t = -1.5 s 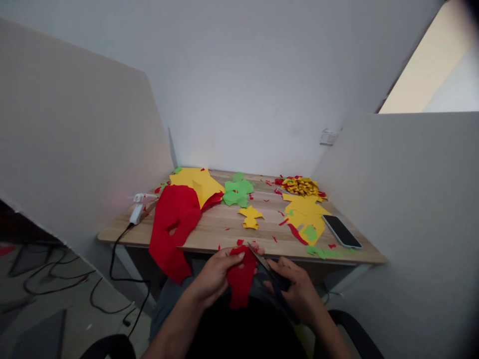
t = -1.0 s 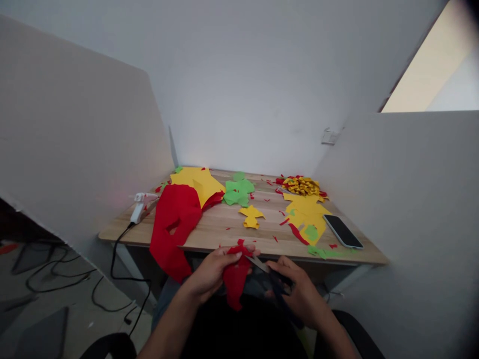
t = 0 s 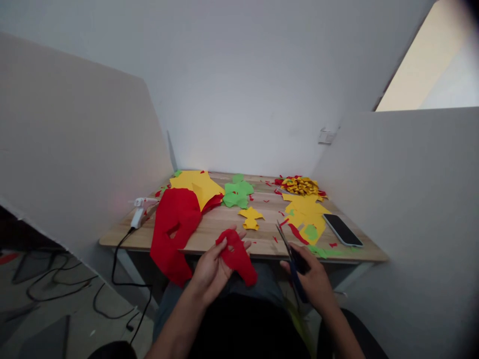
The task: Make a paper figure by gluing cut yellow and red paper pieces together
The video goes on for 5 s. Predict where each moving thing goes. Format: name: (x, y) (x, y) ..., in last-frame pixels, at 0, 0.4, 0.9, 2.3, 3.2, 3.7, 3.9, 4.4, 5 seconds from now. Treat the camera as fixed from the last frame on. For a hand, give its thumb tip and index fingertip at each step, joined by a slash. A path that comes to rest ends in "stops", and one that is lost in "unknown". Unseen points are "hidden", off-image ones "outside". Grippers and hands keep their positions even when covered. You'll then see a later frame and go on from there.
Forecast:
blue-handled scissors: (292, 260) (269, 256) (247, 264) (242, 266) (268, 259) (270, 254) (272, 259) (271, 244) (274, 219)
small red paper piece with holes: (237, 255) (222, 247) (219, 252) (218, 253) (234, 253) (241, 244) (240, 245) (240, 245) (249, 248)
left hand: (229, 239)/(234, 226) (206, 237)/(212, 219) (206, 241)/(210, 223) (203, 241)/(209, 222) (223, 237)/(226, 221) (246, 245)/(248, 229) (247, 245)/(247, 230) (247, 245)/(250, 242) (254, 250)/(240, 232)
right hand: (283, 264)/(283, 247) (257, 262)/(257, 250) (237, 272)/(241, 253) (242, 276)/(238, 257) (251, 267)/(258, 257) (254, 258)/(262, 250) (255, 264)/(262, 256) (270, 250)/(273, 235) (274, 225)/(277, 215)

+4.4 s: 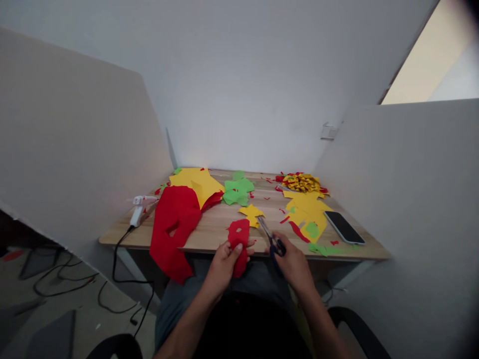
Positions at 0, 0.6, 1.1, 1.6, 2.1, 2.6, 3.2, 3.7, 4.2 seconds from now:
blue-handled scissors: (271, 242) (274, 216) (269, 216) (275, 221) stops
small red paper piece with holes: (239, 243) (248, 246) (250, 245) (249, 264) (252, 250) (251, 271) (254, 263) (253, 273) (253, 269)
left hand: (246, 244)/(249, 241) (254, 249)/(239, 230) (250, 248)/(246, 232) (253, 256)/(252, 257) (249, 253)/(248, 252) (249, 256)/(248, 260) (249, 258)/(252, 260) (250, 261)/(253, 262) (253, 261)/(254, 264)
right hand: (270, 248)/(273, 233) (275, 223)/(278, 212) (269, 223)/(266, 220) (257, 255)/(255, 244) (264, 253)/(261, 244) (254, 258)/(254, 261) (257, 259)/(256, 261) (260, 261)/(257, 265) unknown

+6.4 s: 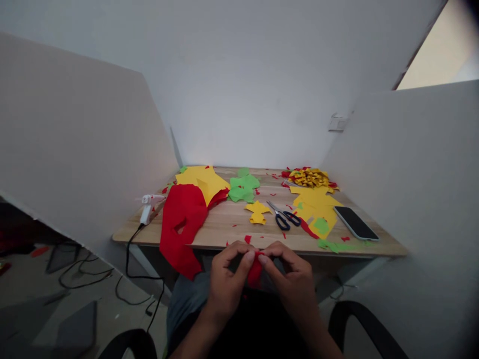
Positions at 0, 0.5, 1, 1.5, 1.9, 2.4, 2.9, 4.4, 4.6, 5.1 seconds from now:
blue-handled scissors: (282, 215) (282, 215) (277, 214) (267, 259) (265, 262) (270, 269) (284, 252) (293, 223) stops
small red paper piece with holes: (255, 267) (248, 270) (232, 262) (232, 267) (246, 269) (245, 271) (248, 268) (248, 251) (250, 252) (252, 258)
left hand: (254, 253)/(259, 256) (253, 250)/(254, 258) (233, 236)/(234, 246) (235, 244)/(234, 245) (249, 247)/(251, 247) (250, 250)/(252, 252) (252, 248)/(253, 249) (252, 251)/(240, 228) (249, 248)/(240, 231) (248, 248)/(244, 232)
right hand: (260, 257)/(260, 261) (268, 242)/(267, 249) (280, 218)/(282, 212) (263, 278)/(259, 253) (263, 278)/(261, 256) (269, 281)/(265, 260) (277, 259)/(275, 244) (253, 255)/(256, 248) (253, 256)/(256, 242) (261, 256)/(253, 252)

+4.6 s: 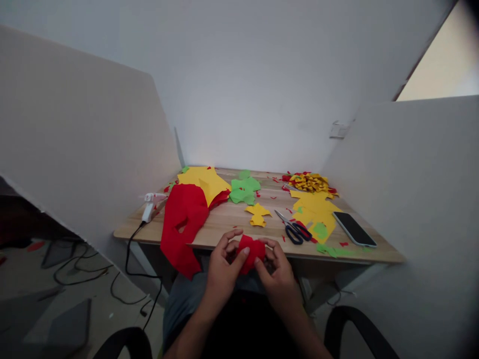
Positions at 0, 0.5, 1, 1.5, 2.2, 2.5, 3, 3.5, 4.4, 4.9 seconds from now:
small red paper piece with holes: (251, 252) (254, 258) (260, 261) (257, 259) (259, 240) (260, 198) (267, 176) (250, 209) (254, 202) (251, 200)
left hand: (251, 248)/(242, 231) (250, 247)/(246, 232) (258, 255)/(252, 234) (242, 244)/(249, 246) (262, 222)/(256, 211) (259, 206)/(255, 197) (256, 214)/(258, 212) (242, 220)/(246, 218) (244, 217)/(244, 209) (248, 206)/(248, 208)
right hand: (254, 256)/(257, 242) (262, 256)/(255, 252) (268, 243)/(264, 245) (271, 262)/(262, 280) (263, 218)/(260, 221) (262, 188)/(262, 191) (267, 171)/(267, 173) (254, 203)/(252, 203) (258, 197)/(257, 195) (277, 197)/(279, 195)

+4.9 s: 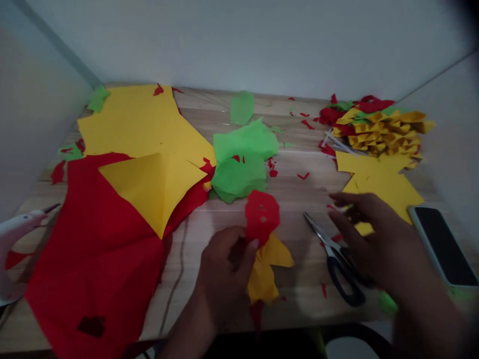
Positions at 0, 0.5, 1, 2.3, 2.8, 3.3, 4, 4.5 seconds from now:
blue-handled scissors: (335, 255) (343, 263) (318, 298) (310, 288) (319, 282) (306, 288) (287, 298) (300, 298)
small red paper piece with holes: (261, 216) (239, 236) (227, 231) (273, 239) (264, 252) (191, 204) (248, 233) (228, 206)
left hand: (256, 244)/(256, 246) (239, 243)/(234, 222) (236, 232)/(233, 224) (259, 249)/(270, 216) (257, 247)/(262, 215) (194, 213)/(193, 191) (247, 204)/(241, 186) (220, 199)/(205, 175)
right hand: (329, 215)/(329, 199) (353, 288)/(349, 252) (294, 310)/(290, 260) (306, 322)/(284, 271) (300, 296)/(289, 265) unknown

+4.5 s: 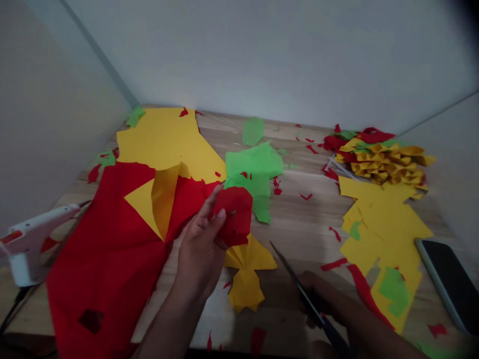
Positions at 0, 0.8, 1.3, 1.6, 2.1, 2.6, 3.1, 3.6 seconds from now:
blue-handled scissors: (297, 315) (319, 318) (313, 314) (310, 314) (305, 314) (299, 314) (262, 317) hidden
small red paper piece with holes: (234, 215) (248, 262) (242, 266) (241, 281) (237, 297) (232, 259) (208, 244) (213, 246)
left hand: (228, 208)/(217, 186) (243, 246)/(252, 244) (240, 261)/(245, 248) (240, 274)/(250, 266) (244, 273)/(252, 280) (209, 234)/(231, 236) (172, 255)/(205, 205) (202, 232)/(208, 197)

